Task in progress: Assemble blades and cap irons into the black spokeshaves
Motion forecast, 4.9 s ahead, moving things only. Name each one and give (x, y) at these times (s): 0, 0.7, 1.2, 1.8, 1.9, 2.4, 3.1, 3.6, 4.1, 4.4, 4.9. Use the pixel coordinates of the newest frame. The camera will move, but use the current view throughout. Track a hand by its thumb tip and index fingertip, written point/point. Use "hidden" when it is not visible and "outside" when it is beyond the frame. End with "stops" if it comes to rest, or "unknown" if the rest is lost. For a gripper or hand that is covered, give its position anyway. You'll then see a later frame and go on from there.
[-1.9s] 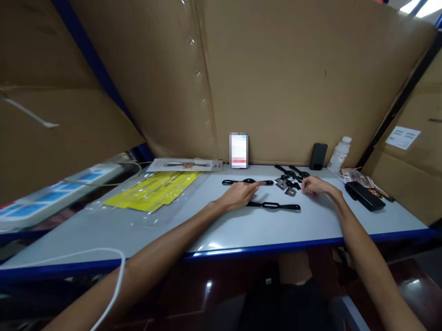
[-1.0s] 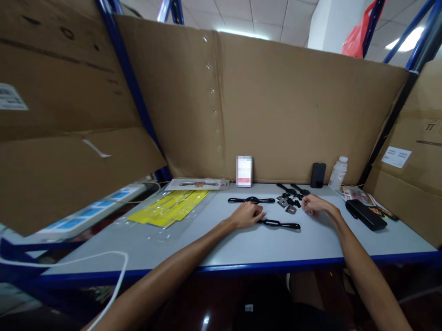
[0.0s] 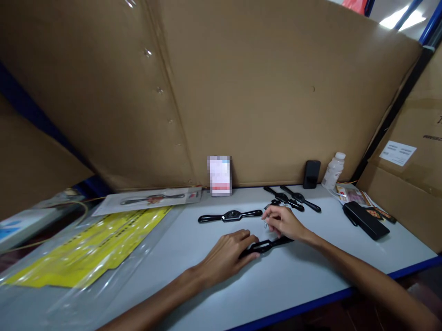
black spokeshave body: (263, 246) (254, 246) (253, 245) (259, 245) (259, 247) (257, 248) stops
slotted steel blade: (283, 223) (283, 223) (283, 223) (283, 223) (283, 223) (283, 223) (283, 223) (283, 223) (283, 225) (266, 231) (265, 227)
left hand: (259, 252)/(258, 247) (255, 249)/(256, 243) (254, 249)/(256, 241) (251, 251)/(257, 239) (250, 252)/(257, 242) (248, 255)/(255, 242) (248, 253)/(258, 243) (249, 259)/(257, 246) (246, 258)/(254, 247) (244, 252)/(250, 252) (245, 251)/(256, 240)
right hand: (265, 221)/(263, 221) (261, 241)/(255, 246) (261, 246)/(253, 246) (275, 213)/(269, 213) (286, 209)/(280, 208) (279, 213)/(281, 209) (273, 213)/(276, 222) (289, 205)/(285, 205) (282, 230)/(286, 221) (267, 233)/(262, 221) (266, 229)/(266, 220)

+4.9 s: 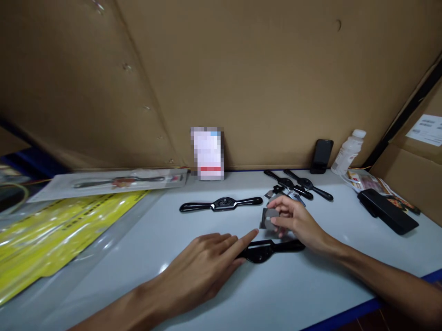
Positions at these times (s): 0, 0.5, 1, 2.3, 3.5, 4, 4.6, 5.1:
black spokeshave body: (260, 251) (256, 262) (253, 254) hidden (271, 294) (272, 286) (273, 290) (268, 266)
slotted steel blade: (269, 220) (280, 203) (283, 201) (260, 230) (263, 228) (267, 228) (267, 227) (266, 249)
left hand: (242, 251)/(257, 236) (224, 270)/(255, 243) (237, 264)/(254, 230) unknown
right hand: (270, 222)/(269, 210) (280, 204)/(279, 195) (282, 201)/(282, 193) (265, 233)/(255, 236) (264, 227)/(262, 222) (267, 229)/(262, 222) (266, 227)/(264, 218) (259, 248)/(260, 243)

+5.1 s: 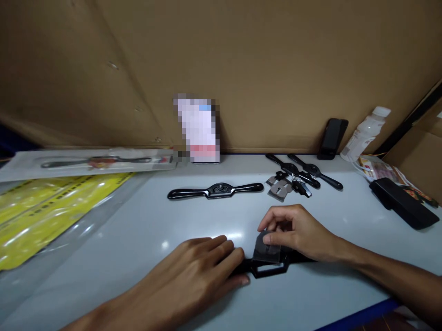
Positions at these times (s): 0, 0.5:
right hand: (259, 244)/(260, 237) (265, 243)/(253, 249)

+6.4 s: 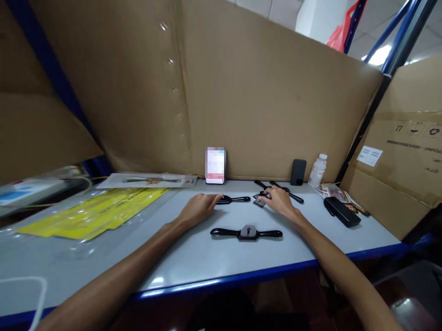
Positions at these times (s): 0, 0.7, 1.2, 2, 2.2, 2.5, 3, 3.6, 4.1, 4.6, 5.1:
black cap iron: hidden hidden hidden (262, 201) (262, 202) (259, 204) (249, 226) (248, 231) stops
left hand: (222, 196)/(217, 207) (223, 196)/(219, 206) (223, 197)/(220, 205) (223, 197)/(219, 206) (224, 197)/(219, 207) (223, 197)/(218, 207) (223, 197)/(217, 207) (230, 198)/(224, 209) (242, 193)/(232, 204) (245, 195)/(236, 207) (245, 214)/(234, 217)
right hand: (261, 196)/(264, 195) (277, 187)/(274, 188) (270, 196)/(263, 193) (265, 205)/(265, 200) (264, 206)/(265, 203) (260, 201)/(262, 206) (251, 221)/(253, 222) (272, 190)/(271, 195) (280, 197)/(277, 196) stops

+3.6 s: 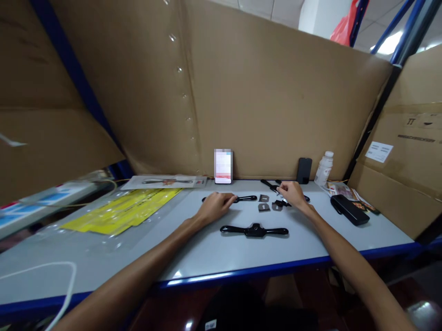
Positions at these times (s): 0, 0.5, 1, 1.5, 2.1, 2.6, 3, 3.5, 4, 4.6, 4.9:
black spokeshave body: (256, 232) (256, 232) (256, 232) (256, 232) (255, 231) (256, 231) (255, 231) (256, 225) (256, 220) stops
black cap iron: (256, 229) (256, 229) (256, 229) (256, 229) (256, 229) (256, 228) (256, 229) (256, 224) (256, 219) (260, 217) (261, 217)
small silver thumb screw: hidden hidden hidden hidden (281, 192) (255, 222) (253, 225) (253, 221) hidden hidden hidden
left hand: (238, 196)/(232, 207) (249, 192)/(240, 202) (252, 194)/(244, 205) (252, 212)/(242, 215) (231, 235)/(235, 231) (233, 234)/(236, 232) (234, 234)/(236, 232) (240, 232)/(239, 228) (249, 225)/(243, 222) (252, 223)/(244, 221) (252, 219)/(248, 215)
right hand: (278, 189)/(278, 194) (287, 195)/(284, 194) (284, 195)/(281, 196) (285, 197)/(282, 193) (284, 194)/(278, 193) (257, 222)/(256, 221) (255, 225)/(254, 227) (254, 222)/(253, 223) (258, 212)/(258, 214) (263, 211)/(258, 207) (264, 209)/(261, 209)

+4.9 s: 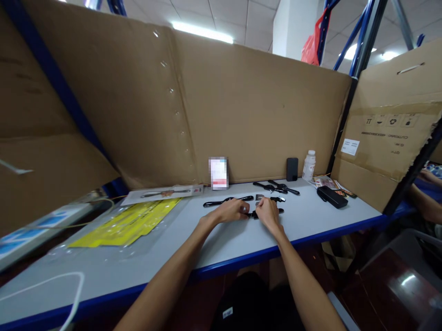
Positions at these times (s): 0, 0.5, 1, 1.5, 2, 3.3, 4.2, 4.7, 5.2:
black spokeshave body: (254, 214) (260, 213) (258, 216) (256, 219) (255, 222) (251, 216) (254, 229) (256, 228) (258, 226)
black cap iron: (258, 213) (261, 212) (259, 215) (256, 217) (256, 221) (251, 214) (253, 220) stops
left hand: (250, 216)/(246, 214) (254, 212)/(252, 208) (260, 212)/(257, 210) (261, 213)/(259, 209) (260, 216)/(257, 213) (248, 219)/(252, 208) (250, 231)/(255, 222) (253, 235)/(253, 222) (254, 232)/(254, 222)
right hand: (260, 206)/(257, 207) (270, 215)/(266, 212) (263, 224)/(261, 218) (260, 228)/(259, 224) (261, 231)/(261, 226) (254, 218)/(248, 210) (256, 211)/(254, 219) (255, 215)/(254, 217) (255, 209)/(253, 213)

